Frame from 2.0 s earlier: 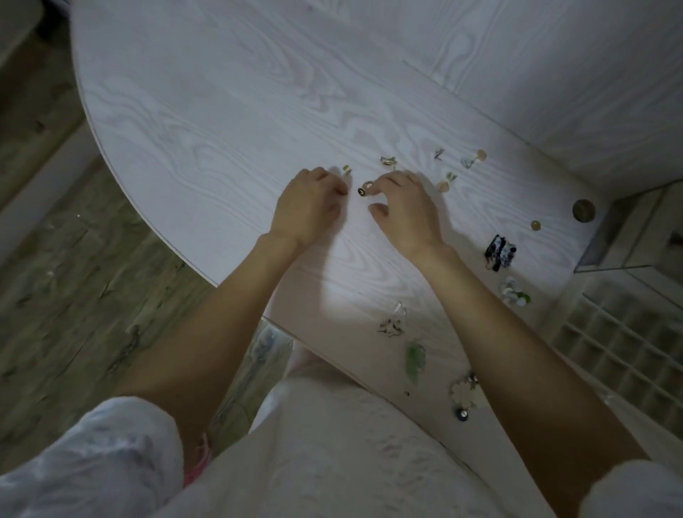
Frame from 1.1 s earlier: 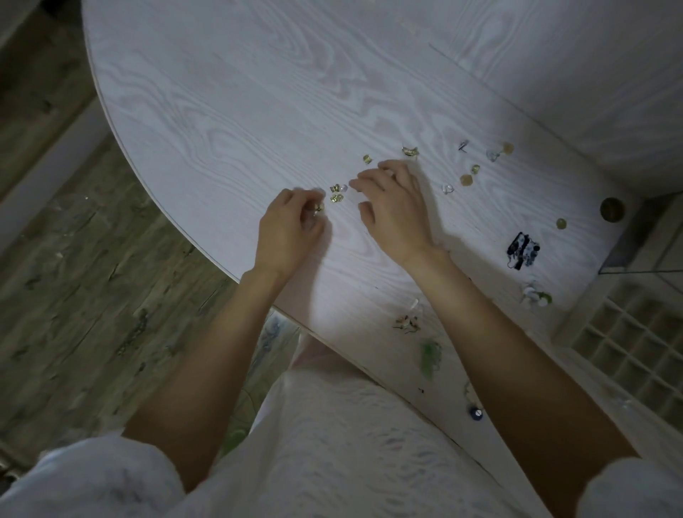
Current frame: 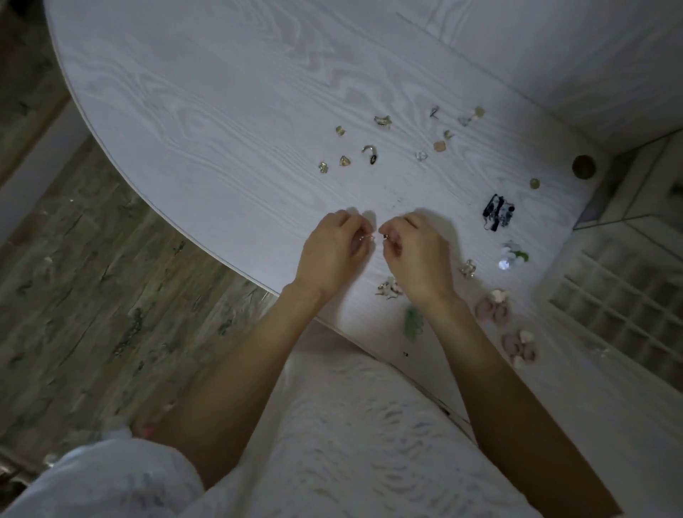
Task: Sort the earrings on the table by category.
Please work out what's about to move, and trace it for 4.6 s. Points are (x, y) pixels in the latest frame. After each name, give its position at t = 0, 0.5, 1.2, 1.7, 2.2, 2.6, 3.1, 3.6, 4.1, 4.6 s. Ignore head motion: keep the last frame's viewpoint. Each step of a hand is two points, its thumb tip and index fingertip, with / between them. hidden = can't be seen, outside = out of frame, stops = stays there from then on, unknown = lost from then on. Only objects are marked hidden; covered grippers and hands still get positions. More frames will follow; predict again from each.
gold bow earring with pearl: (364, 237) (386, 247) (393, 253) stops
gold bow earring with pearl: (383, 236) (397, 246) (403, 250) stops
silver crystal earring: (420, 156) (420, 156) (420, 156) (420, 156) (442, 178) (460, 196) (458, 213) (457, 217) stops
silver crystal earring: (464, 121) (464, 121) (464, 121) (464, 121) (467, 169) (469, 209) (464, 216) (462, 219) (462, 226) (462, 226)
round black and gold earring: (535, 184) (535, 184) (535, 184) (535, 184) (535, 184) (535, 184) (535, 184) (535, 184) (535, 184) (490, 164)
left hand: (364, 240)/(364, 233) (375, 248)/(382, 240) (364, 211)/(371, 204) (380, 152)/(377, 140) (413, 155)/(412, 152) (461, 202)/(457, 193) (451, 206)/(455, 199) (454, 206)/(455, 206) (432, 159)/(434, 152) (437, 145)/(436, 133)
right hand: (388, 238)/(382, 229) (400, 250)/(401, 232) (447, 206)/(442, 190) (426, 169)/(422, 161) (462, 145)/(456, 129) (464, 211)/(468, 204) (470, 224)/(469, 212) (458, 225)/(463, 216) (545, 180)/(546, 169) (501, 166)/(491, 158)

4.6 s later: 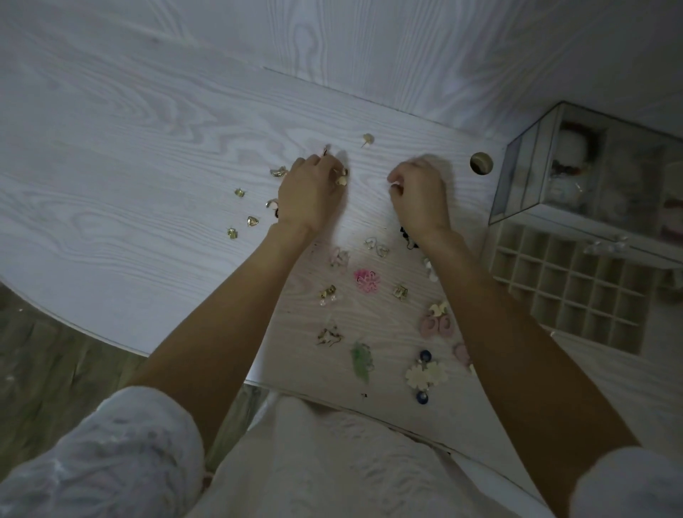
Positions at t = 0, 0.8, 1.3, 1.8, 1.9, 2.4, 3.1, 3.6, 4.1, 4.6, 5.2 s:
round black and gold earring: hidden (281, 213) (324, 233) (373, 222) (374, 223) (379, 217) stops
round black and gold earring: (393, 184) (328, 219) (353, 220) (379, 221) (381, 220) (383, 211) (385, 220) stops
black square earring with gold back: (368, 139) (368, 139) (368, 139) (368, 139) (368, 139) (368, 139) (367, 139) (366, 164) (364, 179) (366, 186) (374, 186)
gold half-hoop earring: (279, 172) (279, 172) (279, 172) (279, 172) (279, 172) (279, 172) (279, 172) (293, 180) (309, 184) stops
left hand: (336, 181)/(334, 169) (283, 220)/(274, 218) (317, 229)/(316, 227) (367, 218)/(368, 213) (366, 219)/(369, 211) (374, 213)/(376, 209) (278, 170)/(277, 154) (287, 185)/(293, 178) (309, 186)/(303, 184) (304, 184)/(306, 181) (339, 184)/(340, 187)
right hand: (402, 183)/(392, 178) (335, 218)/(328, 215) (334, 217)/(335, 214) (386, 220)/(379, 216) (388, 222)/(381, 214) (393, 214)/(385, 204) (373, 145)/(365, 124) (368, 170)/(352, 163) (373, 177)/(359, 174) (370, 180)/(363, 180) (376, 183)/(370, 181)

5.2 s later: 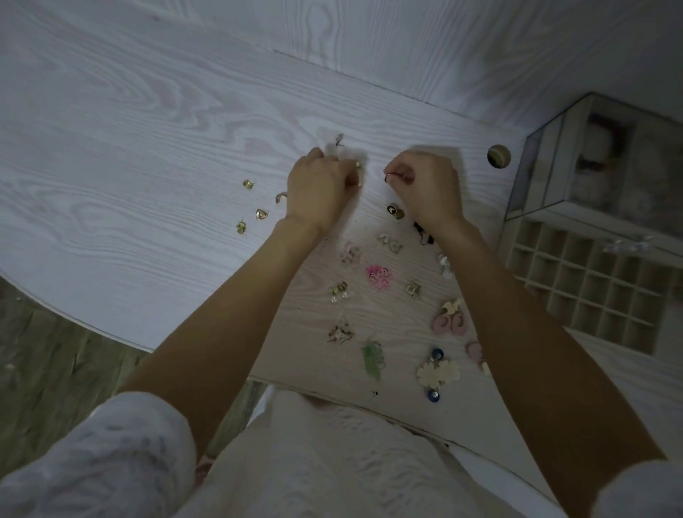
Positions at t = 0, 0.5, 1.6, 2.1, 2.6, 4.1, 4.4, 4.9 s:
black square earring with gold back: (387, 178) (363, 225) (372, 221) (365, 216) (364, 223) stops
black square earring with gold back: (357, 179) (350, 221) (367, 229) stops
gold half-hoop earring: (322, 177) (321, 177) (321, 177) (321, 177) hidden (322, 204) (338, 197) (325, 194)
gold half-hoop earring: (281, 197) (281, 197) (281, 197) (281, 197) hidden (287, 199) (294, 208) (300, 210)
left hand: (352, 176)/(352, 179) (347, 224)/(347, 221) (359, 225)/(362, 221) (353, 228)/(353, 219) (319, 172)/(314, 168) (277, 204)/(278, 199) (294, 209)/(291, 206) (323, 206)/(310, 189)
right hand: (391, 175)/(385, 173) (370, 221)/(363, 219) (374, 219)/(371, 211) (368, 212)/(368, 205) (361, 169)/(353, 167) (325, 208)/(310, 176) (341, 202)/(332, 180) (330, 200)/(325, 187)

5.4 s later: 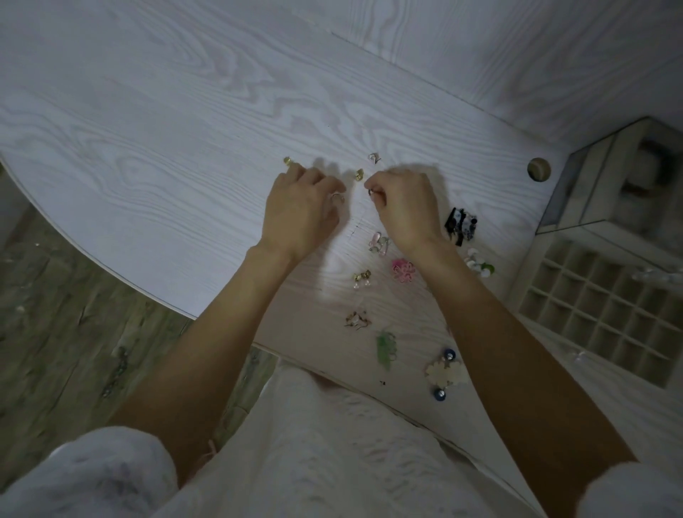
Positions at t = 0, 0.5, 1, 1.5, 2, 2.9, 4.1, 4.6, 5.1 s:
gold half-hoop earring: (371, 192) (362, 225) (355, 231) stops
gold half-hoop earring: (339, 197) (344, 231) stops
gold heart stud earring: (297, 192) (297, 192) (297, 192) (297, 192) (297, 192) hidden (314, 178) hidden hidden
silvery heart stud earring: (375, 157) (375, 157) (375, 157) (375, 157) (356, 163) (376, 190) (376, 191) (375, 192) (360, 219)
left hand: (331, 204)/(335, 192) (350, 235)/(338, 225) (342, 233)/(350, 223) (269, 207)/(271, 196) (269, 209)/(271, 198) (292, 189)/(292, 181) (309, 179)/(310, 172) (315, 186)/(321, 181) (315, 181)/(315, 176)
right hand: (380, 189)/(367, 183) (374, 229)/(364, 207) (360, 225)/(356, 221) (387, 180)/(372, 165) (365, 160)/(359, 161) (388, 191)/(374, 186) (389, 187)/(382, 175) (382, 197)/(371, 182) (379, 190)/(372, 185)

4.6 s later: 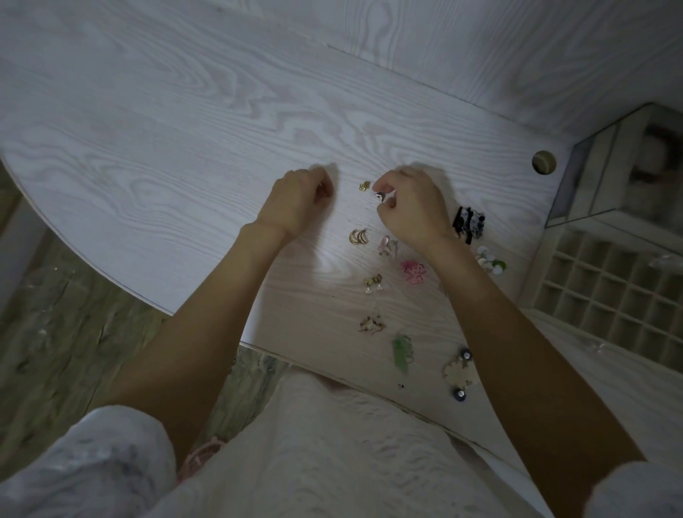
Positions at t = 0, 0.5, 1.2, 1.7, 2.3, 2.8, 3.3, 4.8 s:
gold heart stud earring: hidden hidden (341, 264) (341, 281) stops
silvery heart stud earring: (381, 197) (367, 224) (347, 265) (355, 267) (347, 281) stops
textured gold stud earring: hidden hidden (277, 228) (277, 228) (277, 228) (280, 228) hidden (293, 224)
tiny gold stud earring: (293, 173) (293, 173) (293, 173) (293, 173) (293, 173) (293, 174) hidden (428, 183)
left hand: (322, 195)/(327, 190) (321, 190)/(320, 185) (327, 273)/(336, 263) (324, 292)/(325, 264) (329, 284)/(332, 275) (284, 234)/(280, 225) (284, 233)/(286, 228) (416, 169)/(418, 165)
right hand: (388, 201)/(376, 187) (384, 194)/(377, 190) (347, 260)/(341, 255) (362, 265)/(351, 253) (368, 265)/(353, 252) (312, 182)/(296, 168) (311, 208)/(310, 209) (447, 188)/(436, 169)

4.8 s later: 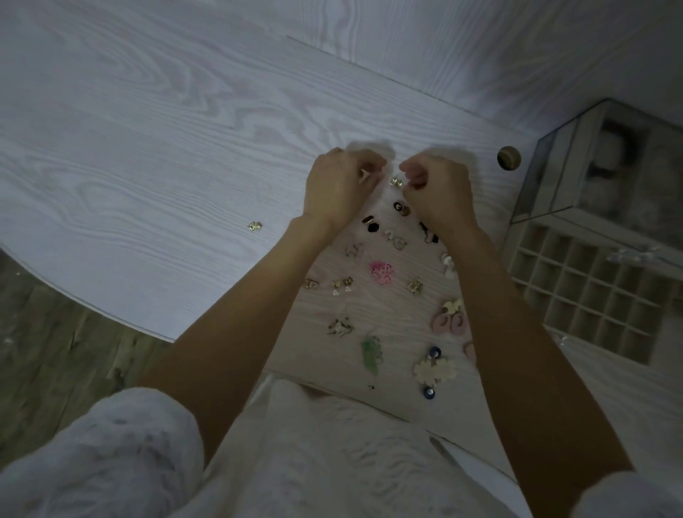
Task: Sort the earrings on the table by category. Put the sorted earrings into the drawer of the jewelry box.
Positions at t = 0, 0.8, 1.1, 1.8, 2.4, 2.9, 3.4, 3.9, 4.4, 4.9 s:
textured gold stud earring: (255, 226) (290, 216) (326, 209) (337, 211) (330, 211) stops
textured gold stud earring: hidden (325, 209) (335, 210) (344, 209) (337, 208) stops
pink loop earring with cream heart: (489, 348) (489, 348) (489, 348) (489, 348) (489, 348) (489, 348) (489, 348) (499, 354) (543, 340) (513, 300)
pink loop earring with cream heart: (477, 356) (477, 356) (477, 356) (477, 356) (477, 356) (477, 356) (477, 356) (479, 347) (490, 351) (531, 298)
left hand: (379, 167)/(382, 163) (285, 219)/(285, 212) (315, 207)/(320, 201) (331, 208)/(333, 207) (316, 201)/(327, 201) (339, 252)/(345, 256) (447, 367)/(450, 342) (485, 359)/(469, 342) (495, 358)/(486, 351) (525, 294)/(527, 289)
right hand: (413, 186)/(401, 166) (336, 208)/(326, 206) (337, 208)/(335, 196) (347, 208)/(345, 199) (347, 202)/(343, 186) (416, 274)/(408, 266) (511, 392)/(512, 370) (501, 355)/(498, 345) (550, 327)/(552, 324) (522, 292)/(519, 286)

